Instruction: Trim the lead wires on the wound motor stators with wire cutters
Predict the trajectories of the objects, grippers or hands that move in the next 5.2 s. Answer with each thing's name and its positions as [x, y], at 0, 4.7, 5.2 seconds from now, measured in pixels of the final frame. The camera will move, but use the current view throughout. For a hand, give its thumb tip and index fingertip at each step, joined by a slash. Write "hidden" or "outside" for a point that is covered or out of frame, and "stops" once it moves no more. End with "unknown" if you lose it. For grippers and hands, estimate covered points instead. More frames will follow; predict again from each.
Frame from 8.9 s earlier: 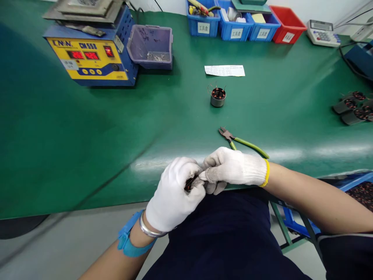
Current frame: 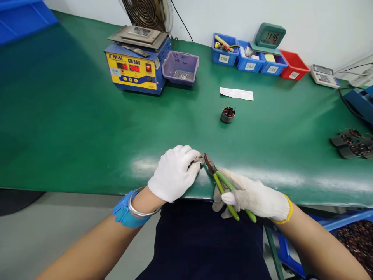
green-handled wire cutters: [223, 182] [299, 161] [299, 161]

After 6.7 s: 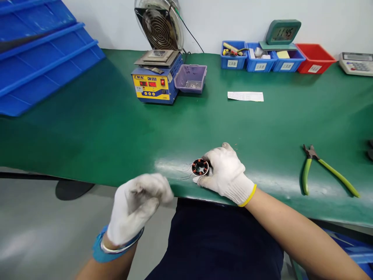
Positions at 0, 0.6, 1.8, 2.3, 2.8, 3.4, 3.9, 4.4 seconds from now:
copper-wound motor stator: [200, 168] [200, 173] [196, 173] [194, 173] [188, 173] [195, 174] stops
left hand: [163, 195]/[161, 197] [204, 179]/[200, 161] [204, 179]/[195, 165] [201, 180]/[195, 165] [196, 178]/[193, 165] [204, 180]/[190, 173] [208, 189]/[193, 162] [169, 166]/[167, 156]
right hand: [195, 180]/[206, 167] [213, 165]/[212, 168] [211, 167]/[213, 171] [206, 173]/[203, 173] [194, 183]/[188, 180] [200, 193]/[207, 160] [207, 179]/[206, 181] [205, 179]/[205, 184]

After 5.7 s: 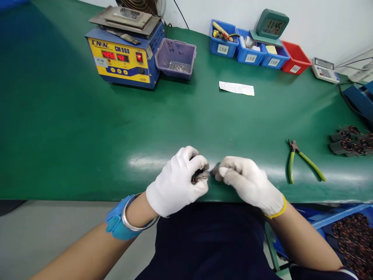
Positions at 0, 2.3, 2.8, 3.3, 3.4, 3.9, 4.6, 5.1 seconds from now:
copper-wound motor stator: [199, 175] hidden [231, 213] [211, 227] [211, 215] [215, 204] [193, 187] [194, 189]

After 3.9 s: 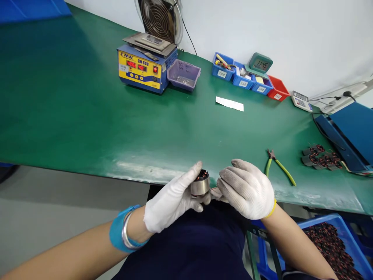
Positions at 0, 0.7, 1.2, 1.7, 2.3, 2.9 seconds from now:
copper-wound motor stator: [199, 183] [183, 168] [184, 171] [172, 153] [179, 153] [179, 151]
green-handled wire cutters: [275, 164] [275, 164] [275, 164] [275, 164] [268, 167] [219, 174]
left hand: [201, 163]/[209, 185] [196, 160]/[194, 158] [196, 152]/[188, 164] [174, 137]/[170, 136] [182, 151]/[183, 152] [184, 148]/[184, 150]
right hand: [219, 190]/[217, 186] [214, 196]/[212, 174] [201, 169]/[195, 171] [262, 171]/[279, 161] [267, 176]/[271, 160] [219, 176]/[212, 154]

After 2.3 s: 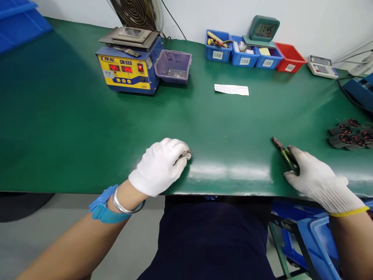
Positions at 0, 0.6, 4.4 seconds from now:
green-handled wire cutters: [287, 156] [229, 177] hidden
right hand: [287, 167]/[290, 148] [228, 181]/[218, 154] [317, 177]/[326, 175]

